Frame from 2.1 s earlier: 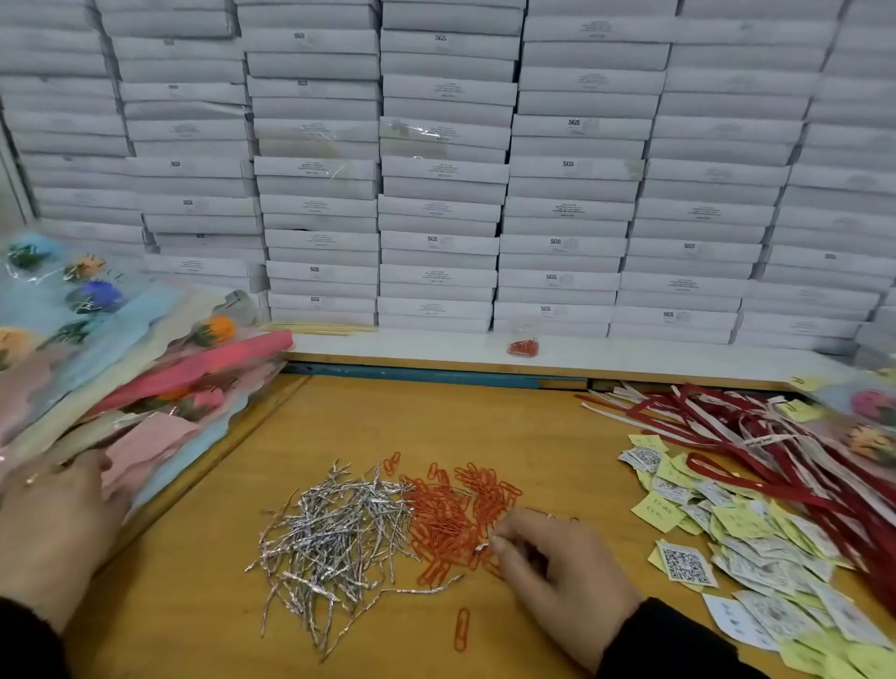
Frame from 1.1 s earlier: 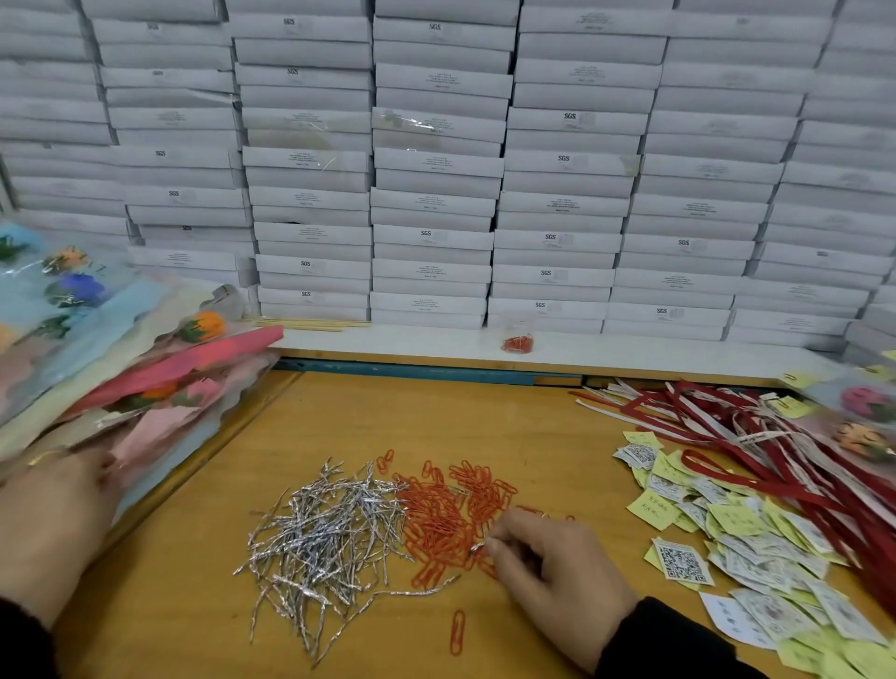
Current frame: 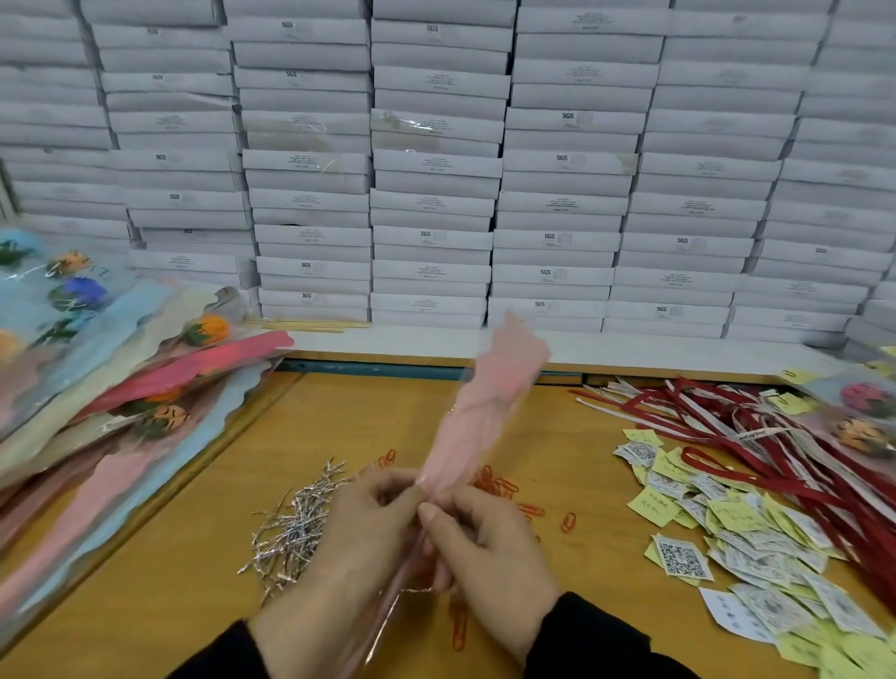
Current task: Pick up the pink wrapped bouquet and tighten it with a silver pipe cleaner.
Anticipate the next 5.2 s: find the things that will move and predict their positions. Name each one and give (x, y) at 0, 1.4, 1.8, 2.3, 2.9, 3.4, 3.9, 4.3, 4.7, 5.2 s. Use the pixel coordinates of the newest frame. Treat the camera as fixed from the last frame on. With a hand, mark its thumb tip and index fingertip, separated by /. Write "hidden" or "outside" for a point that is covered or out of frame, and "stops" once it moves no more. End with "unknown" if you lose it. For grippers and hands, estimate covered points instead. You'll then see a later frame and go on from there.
pink wrapped rose bouquet: (448, 462) (446, 494) (442, 496) (442, 496) (445, 498) (449, 497) (453, 496) (452, 496) (444, 492) (392, 486)
left hand: (428, 490)/(439, 490) (433, 539)/(439, 535) (439, 552)/(429, 532) (436, 558)/(431, 522) (446, 565)/(450, 523) (447, 558)/(449, 522) (443, 541)/(455, 546) (455, 562)/(467, 563) (456, 555)/(472, 553) (396, 510)/(397, 512)
right hand: (413, 507)/(412, 534) (436, 566)/(439, 536) (430, 564)/(436, 530) (450, 534)/(457, 532) (442, 549)/(453, 541) (439, 538)/(450, 540) (442, 532)/(460, 534) (443, 534)/(460, 536) (441, 533)/(450, 529) (434, 546)/(422, 545)

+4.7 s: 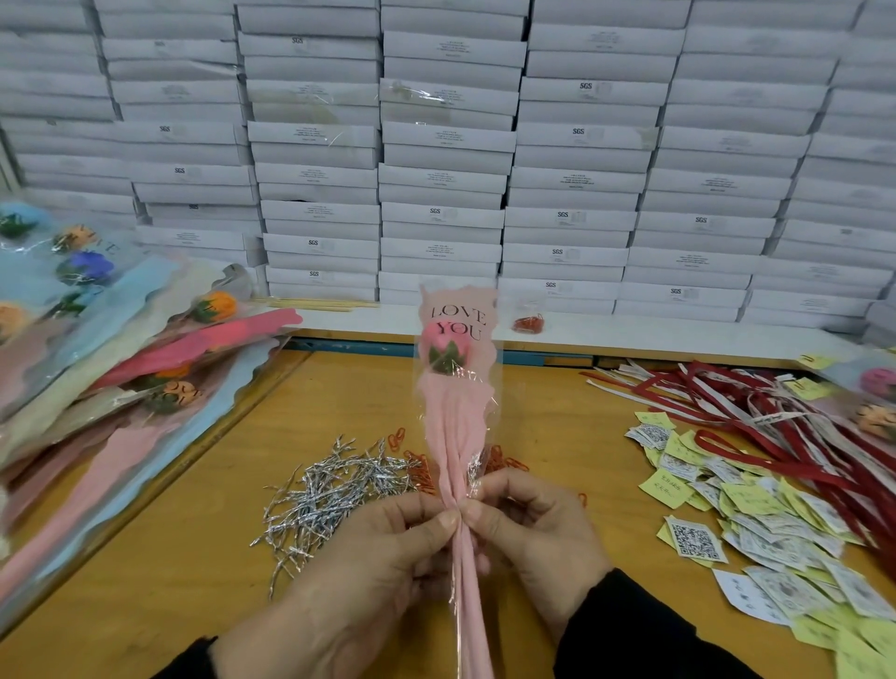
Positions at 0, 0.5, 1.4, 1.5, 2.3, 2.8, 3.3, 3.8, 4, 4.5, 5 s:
pink wrapped rose bouquet: (456, 469) (404, 463) (409, 460) (411, 464) (454, 471) (462, 472) (457, 464) stops
silver pipe cleaner: hidden (432, 565) (482, 509) (490, 500) (442, 507) (444, 506) (445, 504) (456, 510) stops
left hand: (470, 532)/(485, 530) (408, 486)/(409, 488) (411, 484)/(413, 491) (414, 486)/(420, 491) (443, 510)/(451, 510) (420, 468)/(449, 520) (445, 506)/(452, 519) (462, 517)/(466, 528) (447, 509)/(426, 509) (443, 501)/(436, 493) (455, 502)/(469, 522)
right hand: (453, 510)/(462, 506) (446, 523)/(433, 521) (478, 483)/(473, 499) (501, 473)/(480, 474) (447, 506)/(451, 509) (456, 508)/(461, 508) (449, 509)/(470, 498) (456, 510)/(460, 505) (455, 510)/(459, 502) (455, 511)/(454, 519) (458, 510)/(452, 513)

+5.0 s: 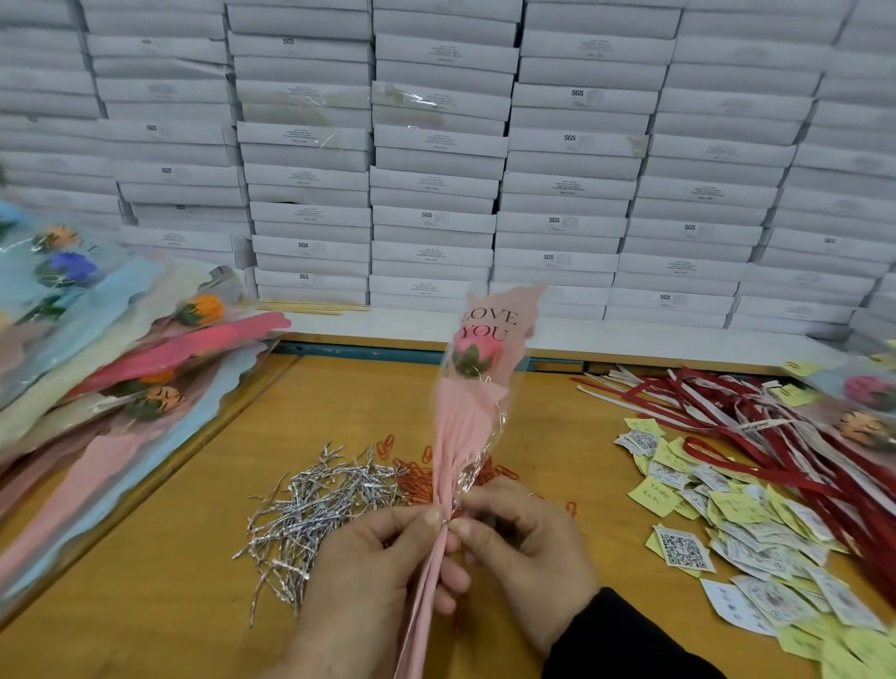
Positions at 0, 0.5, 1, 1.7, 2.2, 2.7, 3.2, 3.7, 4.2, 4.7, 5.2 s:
silver pipe cleaner: (445, 521) (447, 514) (450, 511) (450, 514) (455, 518) (460, 530) (452, 518) (453, 516) (465, 526) (465, 536) (456, 532)
left hand: (443, 514)/(457, 534) (446, 510)/(465, 543) (438, 507)/(452, 546) (445, 515)/(452, 531) (450, 520)/(449, 521) (460, 532)/(453, 529) (450, 519)/(447, 518) (450, 514)/(448, 516) (462, 532)/(456, 524) (464, 535)/(453, 537) (456, 533)/(449, 527)
right hand: (447, 522)/(439, 526) (452, 513)/(453, 509) (459, 522)/(463, 509) (454, 517)/(451, 514) (451, 514)/(450, 524) (452, 525)/(457, 530) (457, 531)/(448, 527) (456, 518)/(450, 529) (465, 534)/(483, 566) (449, 527)/(481, 554) (464, 507)/(455, 522)

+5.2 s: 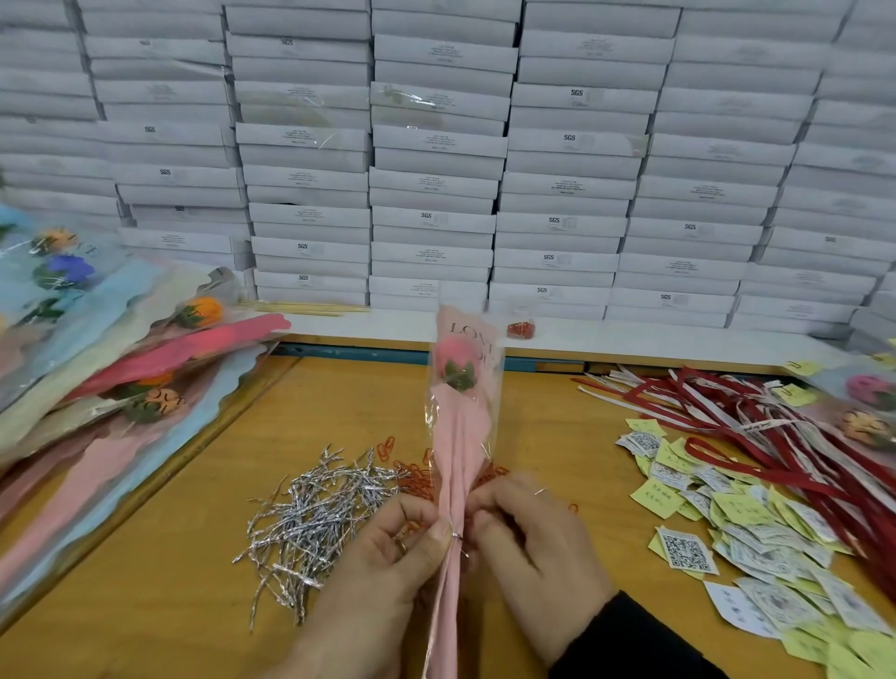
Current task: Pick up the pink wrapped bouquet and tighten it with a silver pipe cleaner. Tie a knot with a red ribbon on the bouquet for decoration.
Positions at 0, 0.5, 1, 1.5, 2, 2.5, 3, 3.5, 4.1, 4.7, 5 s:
red ribbon: hidden hidden hidden hidden hidden hidden (885, 487) (888, 420) (610, 436) (516, 532) (489, 554)
left hand: (457, 537)/(450, 531) (468, 548)/(469, 547) (470, 561)/(477, 563) (468, 568)/(470, 562) (453, 540)/(451, 543) (451, 538)/(450, 540) (452, 537)/(452, 540) (452, 538)/(449, 540) (459, 540)/(455, 537) (476, 563)/(462, 532) (466, 552)/(454, 530)
right hand: (465, 510)/(457, 526) (452, 520)/(466, 519) (453, 523)/(469, 526) (456, 504)/(463, 523) (723, 448)/(720, 451) (879, 524)/(884, 534) (858, 503)/(895, 520) outside (609, 434)/(593, 450) (464, 504)/(470, 557) (464, 543)/(474, 562)

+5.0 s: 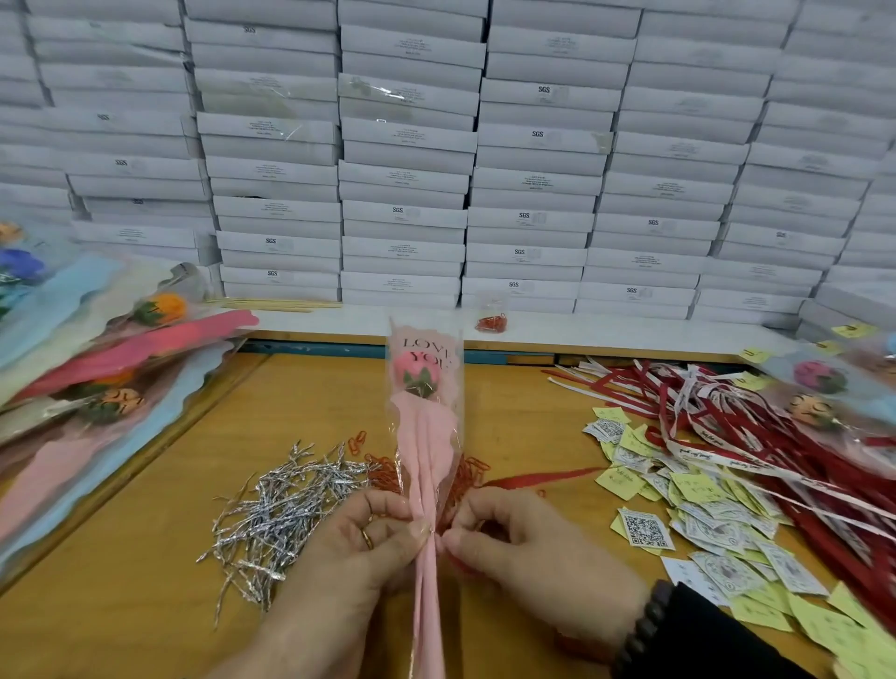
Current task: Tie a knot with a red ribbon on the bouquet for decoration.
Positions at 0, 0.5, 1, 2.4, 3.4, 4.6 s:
pink wrapped rose bouquet: (424, 479) (425, 476) (432, 484) (439, 481) (403, 470) (459, 481)
red ribbon: (455, 539) (446, 563) (449, 541) (494, 548) (445, 550) (439, 526)
left hand: (433, 539)/(421, 517) (433, 533)/(422, 509) (437, 535)/(425, 519) (443, 547)/(435, 515) (410, 510)/(403, 487) (430, 513)/(406, 521)
right hand: (431, 529)/(441, 547) (448, 500)/(462, 529) (534, 435)/(519, 439) (471, 475)/(482, 480) (433, 549)/(444, 544) (438, 498)/(428, 525)

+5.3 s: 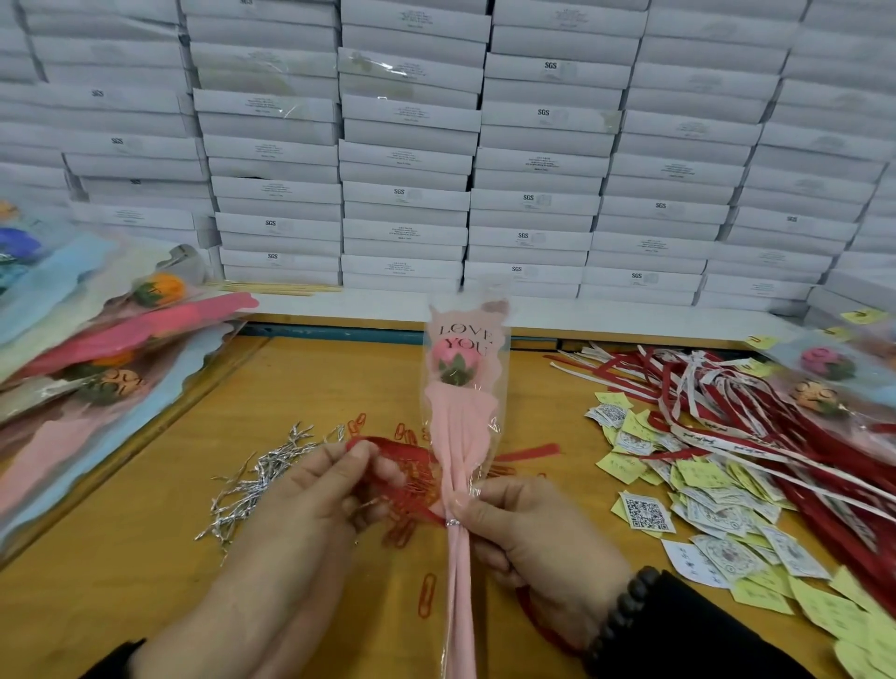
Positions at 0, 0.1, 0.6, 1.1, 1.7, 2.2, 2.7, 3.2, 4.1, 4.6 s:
pink wrapped rose bouquet: (459, 476) (460, 478) (481, 473) (487, 472) (461, 481) (445, 516) (440, 542) (441, 535) (439, 520) (440, 518)
silver pipe cleaner: (454, 522) (457, 526) (475, 508) (481, 502) (457, 518) hidden hidden hidden hidden hidden
red ribbon: (417, 507) (410, 514) (417, 521) (442, 514) (436, 510) (440, 501) (486, 550) (484, 573) (476, 527) (423, 486)
left hand: (375, 447)/(383, 455) (336, 428)/(347, 440) (374, 433)/(353, 434) (414, 459)/(409, 507) (427, 500)/(434, 499) (444, 519)/(445, 531) (443, 526)/(443, 545) (446, 531)/(446, 546) (439, 532)/(462, 521) (436, 500)/(452, 452)
right hand: (438, 498)/(433, 529) (439, 499)/(430, 532) (463, 484)/(447, 510) (470, 484)/(465, 496) (440, 499)/(441, 496) (441, 521)/(433, 513) (510, 520)/(505, 509) (492, 511)/(560, 538) (469, 461)/(472, 464) (427, 513)/(436, 512)

